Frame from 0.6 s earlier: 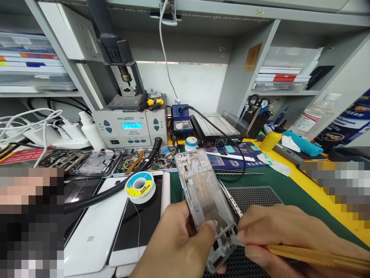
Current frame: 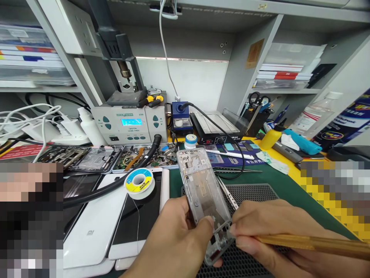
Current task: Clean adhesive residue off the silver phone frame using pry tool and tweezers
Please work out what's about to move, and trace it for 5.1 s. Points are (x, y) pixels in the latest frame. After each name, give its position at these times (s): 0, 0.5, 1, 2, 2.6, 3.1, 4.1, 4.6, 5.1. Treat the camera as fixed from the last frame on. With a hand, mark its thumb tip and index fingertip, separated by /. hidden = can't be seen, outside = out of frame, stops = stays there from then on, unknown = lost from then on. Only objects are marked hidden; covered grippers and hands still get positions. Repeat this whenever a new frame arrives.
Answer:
silver phone frame: (205, 201) (207, 201) (207, 201) (208, 202) (208, 202) (211, 204) stops
gold-handled pry tool: (298, 242) (284, 215) (280, 210) (299, 227) (295, 225) (261, 196) (306, 238) (250, 193) (249, 191)
left hand: (238, 221)/(238, 226) (237, 220)/(237, 219) (243, 221)/(239, 219) (246, 224)/(237, 223) (241, 223)/(237, 225) (251, 231)/(233, 234) (240, 233)/(240, 235) (242, 231)/(241, 228) (248, 231)/(240, 231)
right hand: (235, 244)/(231, 250) (237, 224)/(236, 239) (237, 224)/(249, 246) (241, 226)/(239, 241) (237, 231)/(238, 245) (222, 219)/(244, 236) (243, 251)/(245, 252) (221, 222)/(239, 226) (217, 212)/(236, 219)

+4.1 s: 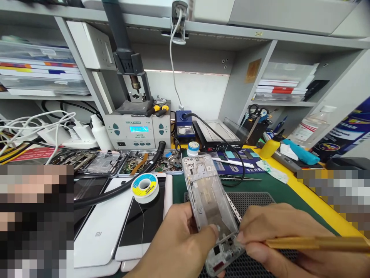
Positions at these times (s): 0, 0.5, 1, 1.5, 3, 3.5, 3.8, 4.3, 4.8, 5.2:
gold-handled pry tool: (301, 243) (249, 199) (248, 198) (259, 198) (301, 233) (280, 220) (279, 220) (281, 213) stops
left hand: (240, 238)/(240, 240) (242, 236)/(241, 234) (248, 235)/(241, 237) (233, 227)/(242, 219) unknown
right hand: (243, 255)/(245, 257) (223, 226)/(239, 231) (219, 216)/(237, 225) (236, 220)/(243, 224) (258, 263)/(247, 251) (248, 240)/(246, 239) (245, 236)/(242, 233) (232, 228)/(247, 241) (227, 219)/(251, 244) (228, 214)/(250, 241)

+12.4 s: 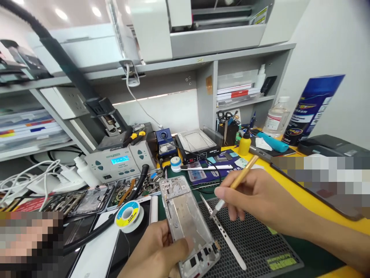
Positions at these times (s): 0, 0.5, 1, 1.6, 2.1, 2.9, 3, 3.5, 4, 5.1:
silver phone frame: (188, 225) (192, 241) (194, 247) stops
gold-handled pry tool: (236, 182) (234, 178) (234, 181) (178, 187) (155, 197) (165, 201) (167, 202) (170, 205) (171, 204) (165, 200)
silver tweezers: (224, 233) (224, 233) (224, 233) (224, 233) (230, 207) (225, 202) (229, 213) (254, 239) (244, 228) (226, 225)
left hand: (211, 244)/(204, 230) (201, 255)/(189, 277) (214, 216)/(206, 223) (191, 210)/(185, 219) (175, 213)/(173, 219) (183, 218)/(182, 229) (184, 219)/(183, 230) (183, 218)/(186, 235) (181, 218)/(184, 236) (174, 211)/(175, 229)
right hand: (206, 196)/(223, 204) (203, 191)/(228, 206) (204, 196)/(220, 199) (207, 208)/(219, 212) (211, 211)/(221, 203) (210, 209)/(209, 226) (211, 228)/(208, 239) outside/(214, 262) (224, 262)/(211, 253) (195, 236)/(195, 244)

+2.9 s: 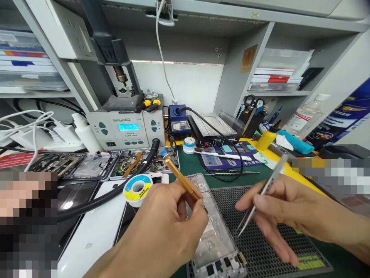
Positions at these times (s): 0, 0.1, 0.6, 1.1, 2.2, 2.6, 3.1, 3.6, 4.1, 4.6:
gold-handled pry tool: (185, 182) (186, 183) (190, 187) (191, 187) (187, 182) (186, 180) (186, 181) (186, 180) (186, 180) (196, 191)
silver tweezers: (263, 195) (269, 208) (290, 239) (282, 227) (259, 220) (250, 195) (253, 203) (254, 208) (258, 217) (260, 215)
left hand: (209, 204)/(203, 215) (210, 205)/(204, 216) (209, 205)/(207, 221) (207, 204)/(206, 223) (198, 195)/(199, 214) (198, 195)/(196, 213) (195, 198)/(195, 217) (196, 197)/(200, 214) (196, 197)/(202, 212) (203, 222)/(205, 235)
right hand: (251, 200)/(237, 218) (252, 222)/(237, 231) (266, 276)/(243, 256) (256, 258)/(240, 246) (221, 225)/(216, 232) (222, 196)/(224, 218) (223, 208)/(230, 228) (225, 215)/(225, 229) (224, 221)/(218, 230) (229, 226)/(223, 228)

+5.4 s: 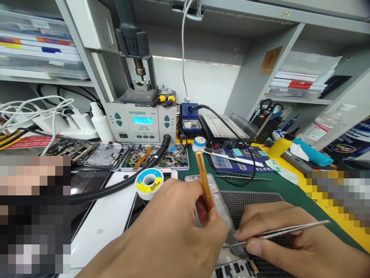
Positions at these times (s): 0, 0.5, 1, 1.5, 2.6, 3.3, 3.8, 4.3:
gold-handled pry tool: (205, 183) (203, 182) (202, 183) (209, 196) (206, 196) (209, 200) (206, 195) (206, 195)
silver tweezers: (276, 233) (275, 227) (278, 221) (279, 223) (283, 230) stops
left hand: (218, 218)/(211, 231) (212, 210)/(214, 228) (209, 205)/(206, 226) (215, 222)/(210, 233) (214, 224)/(212, 233) (211, 216)/(211, 239) (211, 218)/(207, 238) (208, 215)/(206, 239)
right hand: (237, 238)/(232, 252) (237, 230)/(230, 234) (239, 216)/(235, 225) (232, 223)/(229, 225) (236, 228)/(234, 231) (238, 230)/(233, 236) (239, 229)/(233, 233) (242, 232)/(237, 231)

